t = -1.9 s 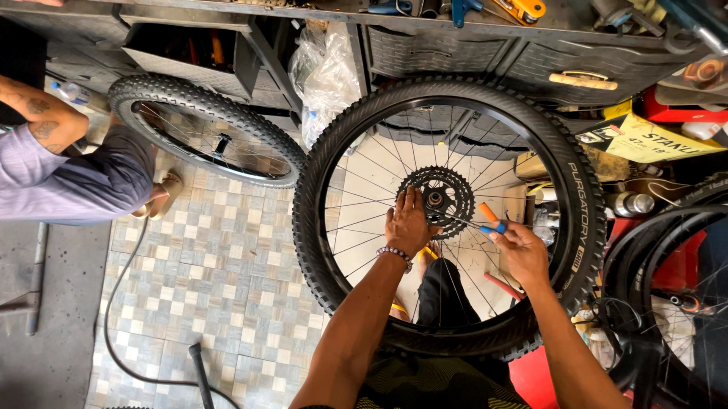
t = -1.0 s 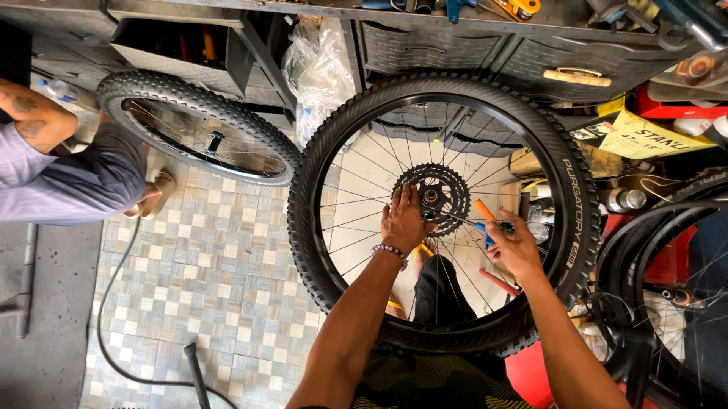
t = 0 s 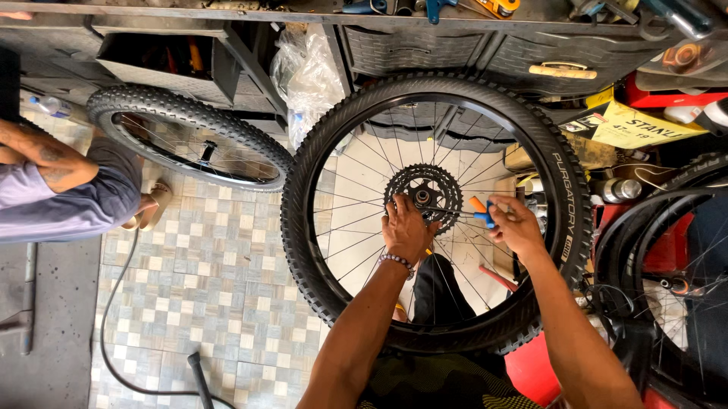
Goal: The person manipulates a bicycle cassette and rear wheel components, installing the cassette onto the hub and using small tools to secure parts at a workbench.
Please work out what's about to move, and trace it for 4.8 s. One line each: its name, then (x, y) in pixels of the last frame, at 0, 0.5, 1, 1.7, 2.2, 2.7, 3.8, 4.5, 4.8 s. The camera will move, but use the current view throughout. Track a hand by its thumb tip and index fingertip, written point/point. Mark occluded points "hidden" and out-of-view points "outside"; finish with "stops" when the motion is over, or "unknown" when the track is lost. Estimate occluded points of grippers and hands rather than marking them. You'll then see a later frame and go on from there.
right hand: (493, 211)/(492, 202) (490, 212)/(489, 205) (488, 206)/(489, 210) (494, 217)/(482, 201) (487, 231)/(481, 203) (492, 227)/(482, 207) (480, 218)/(483, 218) stops

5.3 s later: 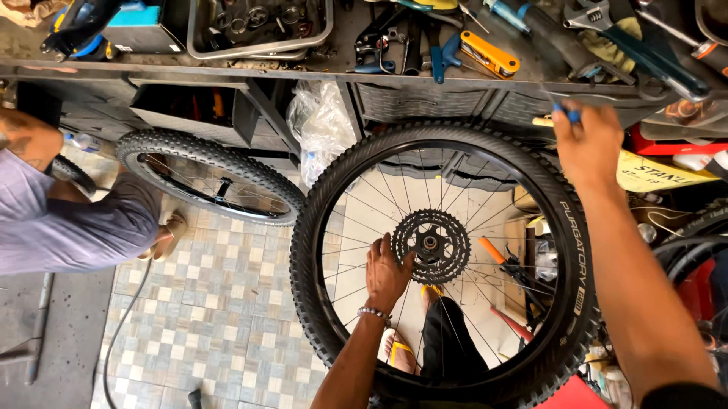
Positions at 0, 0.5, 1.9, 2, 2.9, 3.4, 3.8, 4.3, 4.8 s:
blue T-handle hex key: (565, 110) (533, 66) (532, 59) stops
left hand: (412, 256)/(385, 233) (397, 263)/(386, 256) (396, 256)/(397, 264) (396, 255)/(398, 262) (336, 259)/(340, 261) (345, 267)/(347, 269) (307, 281)/(298, 278) (321, 301)/(324, 302) (327, 305)/(321, 313)
right hand: (557, 116)/(566, 109) (541, 90)/(555, 66) (472, 248)/(471, 253) (472, 248)/(471, 253) (395, 274)/(423, 276) (362, 257)/(393, 264) (428, 257)/(440, 255) (453, 248)/(470, 253) (459, 264)/(464, 256)

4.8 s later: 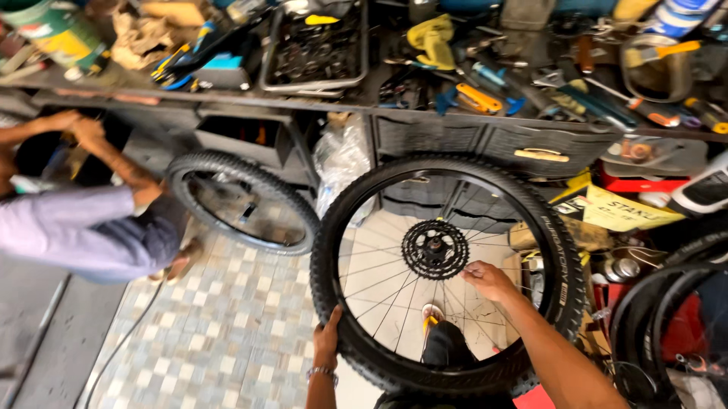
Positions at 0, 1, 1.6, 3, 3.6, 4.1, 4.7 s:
rear wheel with Purgatory tire: (448, 275) (446, 257) (451, 269) stops
small metal ring sleeve: hidden hidden hidden (396, 164) (397, 171) (403, 195) (394, 204)
teal grease syringe: (490, 76) (490, 76) (490, 76) hidden (462, 102) (430, 141) (414, 157)
left hand: (338, 307)/(330, 322) (293, 94)/(288, 84) (289, 90)/(279, 84) (396, 173)/(392, 157) (398, 180)/(394, 164) (402, 209)/(400, 186) (395, 219)/(392, 194)
right hand: (458, 272)/(463, 269) (483, 237)/(483, 233) (497, 251)/(501, 250) (492, 105)/(483, 92) (492, 85)/(482, 74) (457, 106)/(452, 76) (443, 121)/(440, 82)

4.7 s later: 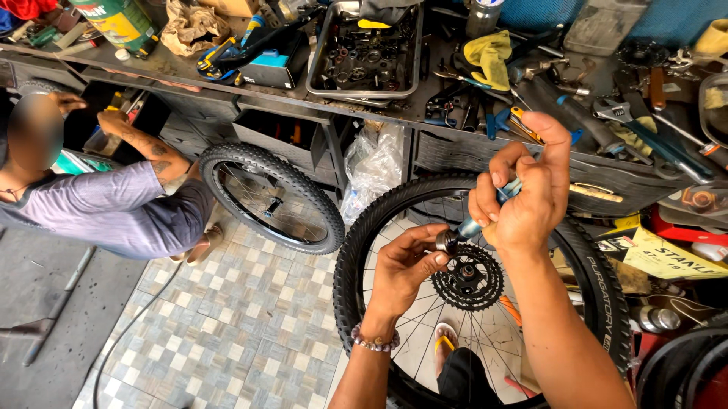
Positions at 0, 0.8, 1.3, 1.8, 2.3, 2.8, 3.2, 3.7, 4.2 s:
small metal ring sleeve: (446, 241) (439, 253) (444, 261) (444, 263) (430, 244) (440, 251) (460, 236) (460, 230) (464, 226)
teal grease syringe: (491, 204) hidden hidden (522, 345) (529, 327) (536, 309) (542, 295) (535, 320) (521, 287)
left hand: (446, 258)/(445, 229) (436, 274)/(437, 238) (442, 279)/(450, 246) (443, 280)/(449, 250) (418, 226)/(429, 248) (439, 230)/(442, 247) (449, 238)/(458, 219) (455, 246)/(459, 220) (462, 244)/(466, 214)
right hand: (524, 163)/(530, 120) (491, 290)/(459, 257) (482, 299)/(448, 259) (508, 315)/(451, 270) (506, 272)/(464, 247) (491, 252)/(449, 247) (506, 289)/(474, 233) (521, 291)/(472, 241) (493, 289)/(476, 233)

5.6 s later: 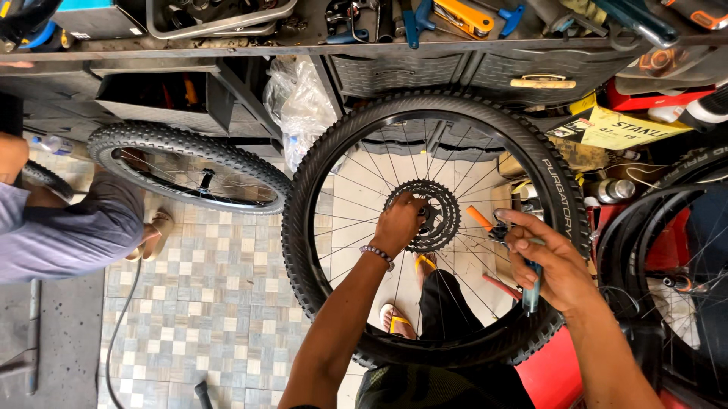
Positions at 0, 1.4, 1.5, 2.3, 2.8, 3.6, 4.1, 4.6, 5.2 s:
teal grease syringe: (531, 284) (529, 274) (531, 272) hidden hidden hidden hidden hidden outside
left hand: (422, 220)/(426, 204) (419, 225)/(424, 208) (416, 226)/(418, 202) (412, 216)/(398, 211) (405, 208)/(396, 198) (404, 189)/(399, 187) unknown
right hand: (518, 245)/(502, 216) (513, 246)/(496, 219) (515, 245)/(499, 218) (424, 216)/(434, 187) (428, 200)/(439, 174) outside outside outside outside

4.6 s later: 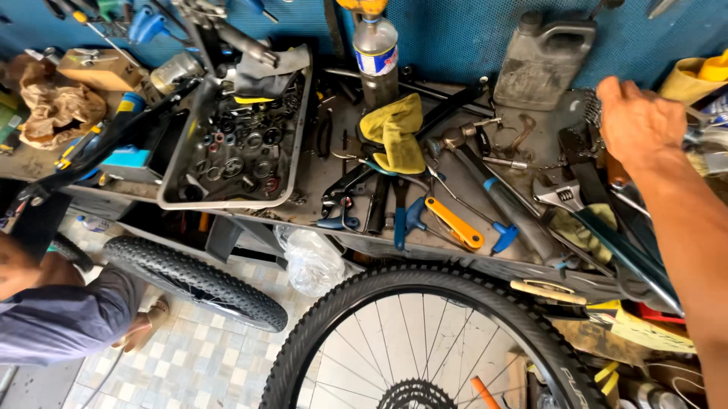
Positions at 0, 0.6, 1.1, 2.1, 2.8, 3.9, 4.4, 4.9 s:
teal grease syringe: hidden (536, 267) outside outside outside hidden hidden hidden
small cassette cog cluster: (597, 116) (430, 281) outside outside outside outside outside hidden
right hand: (612, 113)/(618, 106) (480, 246)/(500, 223) outside unknown

